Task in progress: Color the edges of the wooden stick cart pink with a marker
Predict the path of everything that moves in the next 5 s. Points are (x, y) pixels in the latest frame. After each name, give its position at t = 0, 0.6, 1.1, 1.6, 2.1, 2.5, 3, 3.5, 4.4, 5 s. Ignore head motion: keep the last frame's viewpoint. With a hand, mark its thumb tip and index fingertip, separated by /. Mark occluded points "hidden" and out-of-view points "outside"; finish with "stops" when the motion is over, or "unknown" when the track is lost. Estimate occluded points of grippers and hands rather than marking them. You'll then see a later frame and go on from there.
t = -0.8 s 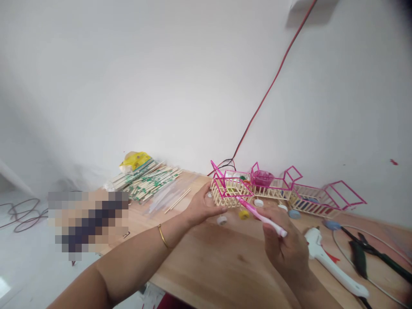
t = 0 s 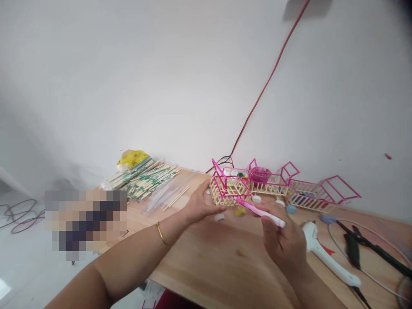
wooden stick cart with bottle cap wheels: (230, 191) (229, 191) (230, 190) (230, 191) (230, 192) (231, 192) (234, 198) (237, 207) (232, 200) (236, 208)
pink and white marker: (261, 213) (263, 211) (270, 209) (275, 206) (279, 203) (285, 203) (278, 202) (278, 199) (270, 205) (271, 201)
left hand: (227, 209)/(218, 180) (227, 209)/(218, 180) (227, 208)/(220, 180) (228, 209)/(221, 180) (227, 209)/(220, 180) (226, 210)/(220, 179) (229, 221)/(224, 182) (229, 230)/(230, 188) (226, 220)/(225, 183) (230, 228)/(232, 190)
right hand: (264, 216)/(253, 204) (266, 214)/(254, 204) (275, 212)/(265, 204) (279, 206)/(269, 201) (285, 202)/(277, 198) (293, 201)/(283, 198) (284, 199)/(276, 198) (282, 197)/(276, 194) (271, 200)/(267, 203) (270, 201)/(267, 198)

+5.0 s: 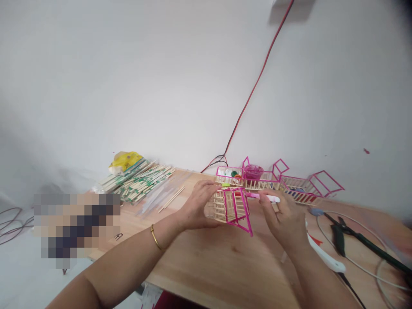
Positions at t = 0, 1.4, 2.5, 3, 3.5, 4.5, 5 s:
wooden stick cart with bottle cap wheels: (229, 206) (222, 194) (227, 196) stops
left hand: (225, 226)/(225, 188) (220, 212)/(215, 180) (222, 218)/(218, 181) (224, 222)/(220, 183) (223, 220)/(218, 181) (223, 223)/(219, 184) (221, 221)/(216, 182)

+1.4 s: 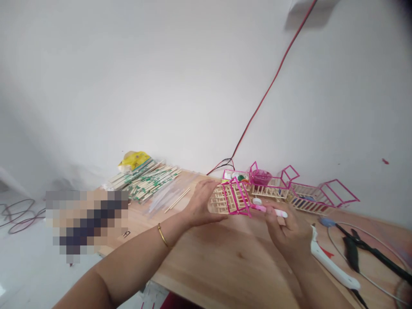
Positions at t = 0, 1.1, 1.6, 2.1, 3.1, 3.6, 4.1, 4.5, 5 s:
wooden stick cart with bottle cap wheels: (230, 198) (235, 201) (238, 203) (236, 203) (237, 203) (236, 202) (237, 201) (232, 199) (233, 203)
pink and white marker: (268, 210) (275, 204) (276, 200) (270, 204) (272, 200) (274, 201) (281, 203) (274, 202) (278, 204)
left hand: (227, 217)/(223, 184) (230, 223)/(226, 185) (231, 228)/(228, 188) (230, 225)/(226, 185) (230, 228)/(227, 189) (229, 226)/(224, 186) (226, 221)/(228, 185) stops
right hand: (268, 209)/(266, 206) (276, 208)/(272, 199) (274, 209)/(272, 197) (269, 210)/(266, 199) (271, 210)/(269, 198) (271, 207)/(271, 198) (272, 208)/(269, 200) (267, 211)/(263, 200) (278, 209)/(271, 198)

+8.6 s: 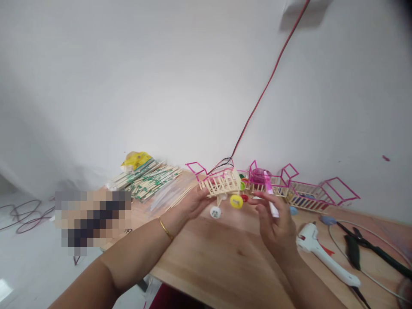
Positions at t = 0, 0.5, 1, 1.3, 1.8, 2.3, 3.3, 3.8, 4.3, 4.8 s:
wooden stick cart with bottle cap wheels: (220, 184) (228, 197) (229, 203) (230, 204) (234, 210) (236, 216) (231, 204) (231, 202) (229, 197) (227, 195)
pink and white marker: (270, 194) (285, 200) (270, 200) (274, 200) (263, 202) (252, 205) (265, 200) (266, 200) (267, 200) (272, 198)
left hand: (207, 189)/(218, 180) (218, 212)/(222, 186) (219, 216)/(224, 187) (219, 218)/(225, 187) (222, 225)/(230, 192) (224, 230)/(233, 193) (221, 219)/(226, 187) (221, 217)/(226, 187) (220, 212)/(223, 184) (219, 209)/(221, 184)
right hand: (259, 207)/(262, 194) (287, 198)/(277, 194) (271, 197)/(268, 197) (274, 196)/(271, 197) (266, 203)/(260, 198) (256, 209)/(249, 202) (269, 201)/(263, 198) (269, 200)/(263, 196) (269, 200)/(263, 196) (277, 194)/(266, 194)

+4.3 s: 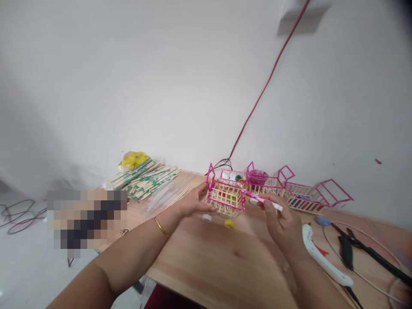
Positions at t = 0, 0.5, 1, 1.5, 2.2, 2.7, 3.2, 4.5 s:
pink and white marker: (263, 201) (268, 199) (267, 198) (272, 197) (273, 196) (269, 197) (266, 200) (241, 216)
left hand: (216, 213)/(220, 184) (216, 209)/(218, 184) (215, 204)/(214, 183) (219, 215)/(223, 186) (219, 213)/(221, 185) (220, 214)/(222, 186) (218, 212)/(220, 184) (222, 208)/(216, 182)
right hand: (265, 201)/(259, 197) (273, 195)/(262, 195) (274, 195)/(263, 194) (280, 193)/(267, 192) (280, 192)/(268, 191) (277, 193)/(265, 193) (270, 196)/(263, 196) (244, 220)/(237, 211)

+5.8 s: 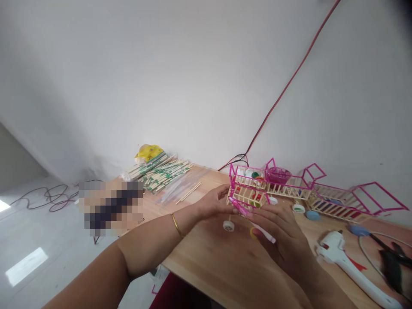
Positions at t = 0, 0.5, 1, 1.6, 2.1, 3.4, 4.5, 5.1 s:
pink and white marker: (254, 222) (255, 223) (253, 225) (255, 224) (261, 221) (267, 220) stops
right hand: (255, 227)/(248, 218) (252, 228)/(245, 216) (252, 228)/(244, 219) (256, 226)/(248, 218) (260, 224)/(253, 216) (266, 222)/(260, 214) stops

